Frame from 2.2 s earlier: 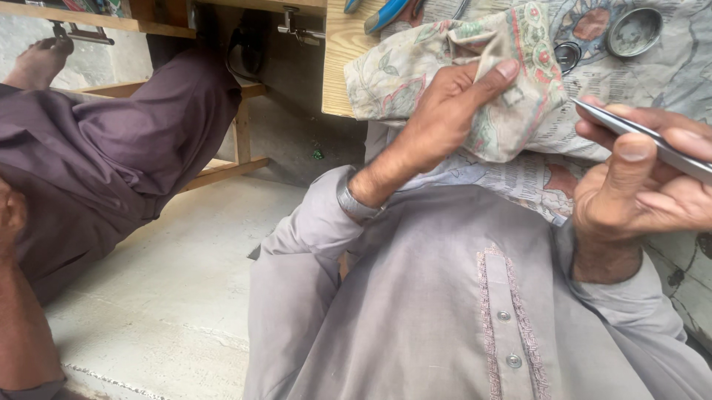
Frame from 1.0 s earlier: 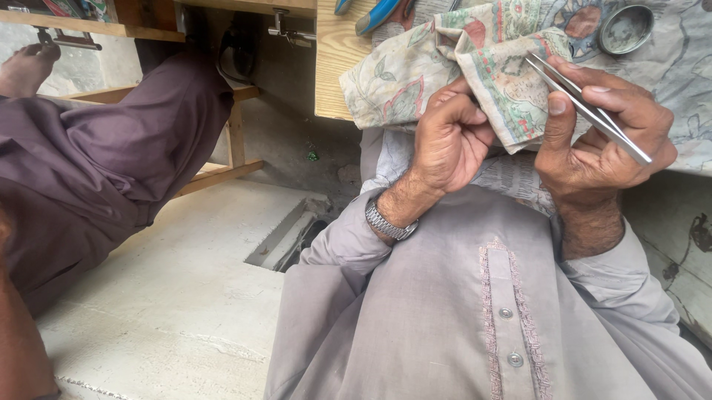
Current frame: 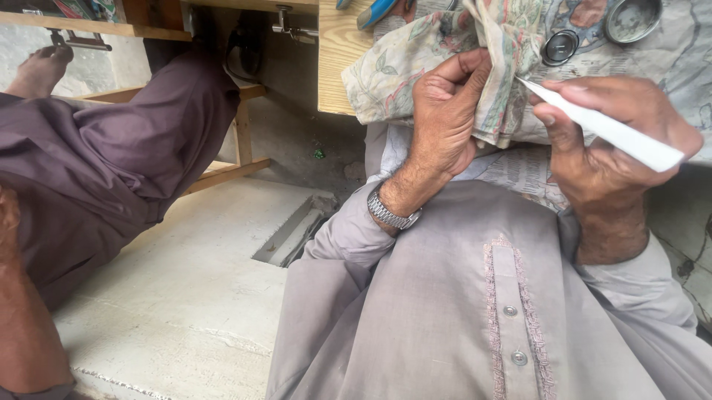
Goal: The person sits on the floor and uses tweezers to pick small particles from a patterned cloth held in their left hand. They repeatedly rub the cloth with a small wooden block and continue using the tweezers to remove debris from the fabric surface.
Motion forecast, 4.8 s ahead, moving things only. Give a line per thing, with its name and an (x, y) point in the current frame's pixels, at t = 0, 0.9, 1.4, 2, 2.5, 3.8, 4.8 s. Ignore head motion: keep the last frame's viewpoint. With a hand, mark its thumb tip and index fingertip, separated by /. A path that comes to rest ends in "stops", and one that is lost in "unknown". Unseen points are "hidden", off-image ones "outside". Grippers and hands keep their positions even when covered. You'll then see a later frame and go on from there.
patterned cloth: (456, 61) (454, 62) (448, 62) (450, 58) (458, 55) (465, 67) (441, 64)
metal tweezers: (601, 122) (558, 34) (639, 69) (630, 127) (621, 127) (608, 109) (667, 82)
left hand: (487, 65)/(499, 63) (468, 68)/(480, 68) (465, 69)/(474, 64) (476, 63)/(486, 58) (490, 65)/(499, 62) (497, 59)/(522, 61) (422, 55)/(435, 41)
right hand: (530, 108)/(569, 96) (513, 50)/(531, 48) (595, 80)/(615, 68) (593, 124)/(620, 111) (576, 114)/(607, 102) (567, 91)/(600, 81) unknown

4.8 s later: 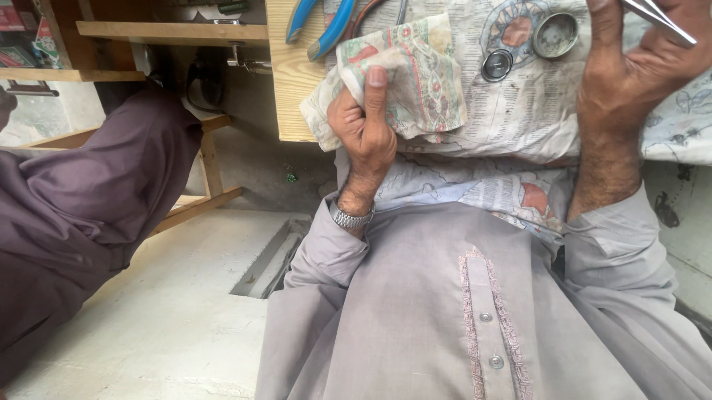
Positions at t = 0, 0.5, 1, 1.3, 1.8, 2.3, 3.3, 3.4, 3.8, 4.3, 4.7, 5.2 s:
patterned cloth: (395, 83) (400, 79) (401, 77) (399, 79) (403, 82) (420, 77) (405, 75) (406, 73) (403, 73) (406, 78) (398, 82) (406, 78)
metal tweezers: (596, 84) (618, 71) (603, 73) (601, 73) (612, 68) (543, 104) (535, 125) (537, 112) (553, 90) (546, 90) (545, 111) (525, 136)
left hand: (375, 77)/(387, 62) (375, 71)/(389, 57) (375, 72)/(386, 57) (375, 73)/(385, 57) (392, 78)/(415, 74) (421, 98)/(446, 82) (434, 87)/(436, 74) (434, 84)/(438, 78) (433, 87)/(431, 73) (439, 91)/(441, 79) (433, 86)/(440, 78) (443, 89)/(448, 85)

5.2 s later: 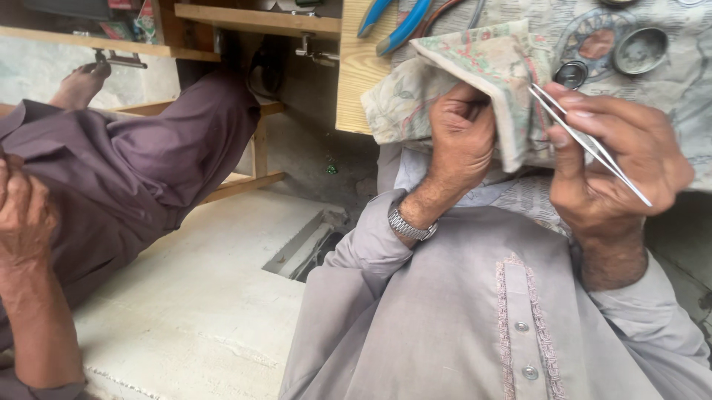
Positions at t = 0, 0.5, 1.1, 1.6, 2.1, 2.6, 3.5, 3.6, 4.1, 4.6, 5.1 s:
patterned cloth: (467, 80) (466, 82) (467, 88) (467, 89) (462, 89) (460, 87) (474, 75) (476, 73) stops
metal tweezers: (590, 144) (597, 142) (587, 141) (589, 125) (652, 109) (711, 31) (708, 71) (709, 72) outside outside outside
small round metal tin: (641, 50) (641, 50) (641, 50) (641, 50) (641, 50) (641, 50) (645, 55) (644, 55) (644, 59) (644, 59) (652, 61)
left hand: (504, 94)/(509, 90) (499, 90)/(510, 92) (507, 82)/(521, 87) (507, 82)/(522, 87) (490, 81)/(508, 83) (458, 78)/(473, 69) (464, 66)/(465, 59) (466, 66)/(466, 60) (467, 65)/(469, 60) stops
right hand: (543, 120)/(571, 110) (548, 126)/(580, 115) (545, 120)/(571, 111) (553, 114)/(577, 104) (614, 91)/(648, 79) (662, 20)/outside (646, 90)/(705, 41) (639, 90)/(703, 44) (629, 95)/(711, 48) (631, 95)/(710, 51) (638, 95)/(702, 59)

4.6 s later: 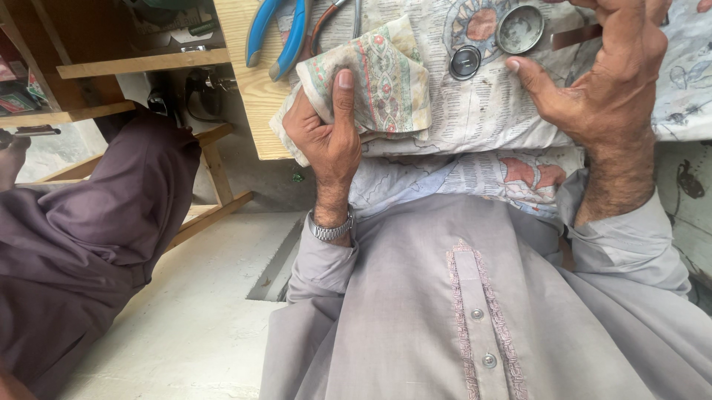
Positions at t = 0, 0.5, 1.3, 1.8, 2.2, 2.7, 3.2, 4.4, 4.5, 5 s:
patterned cloth: (363, 82) (363, 83) (365, 81) (364, 80) (364, 81) (363, 82) (362, 81) (364, 89) (367, 91) (361, 104)
metal tweezers: (587, 34) (587, 37) (593, 32) (583, 36) (589, 34) (594, 27) (587, 37) outside outside (644, 33)
right hand: (520, 64)/(573, 10) (526, 64)/(568, 20) (516, 68)/outside (521, 64)/(578, 13) (529, 66)/(574, 15) (507, 70)/outside (519, 74)/(568, 19) (693, 9)/outside (672, 19)/outside (599, 39)/(626, 31)

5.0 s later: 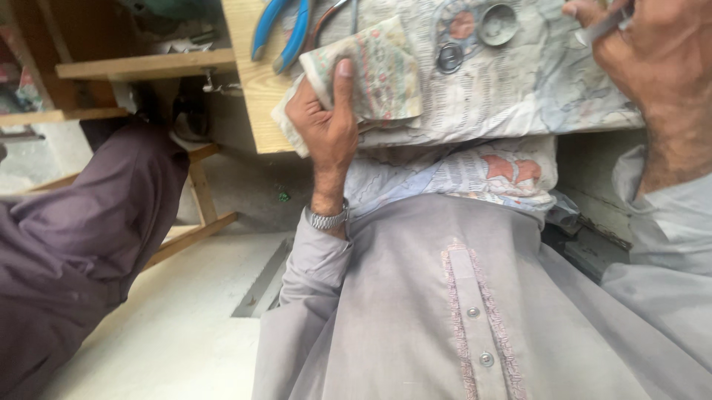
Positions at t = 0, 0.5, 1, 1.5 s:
metal tweezers: (603, 27) (524, 57) (523, 55) (626, 25)
left hand: (345, 65)/(350, 61) (348, 66)/(352, 60) (345, 70)/(349, 64) (241, 31)/(234, 21)
right hand: (565, 34)/(587, 25) (500, 45)/(523, 8) (486, 59)/(511, 11) (637, 46)/(640, 21)

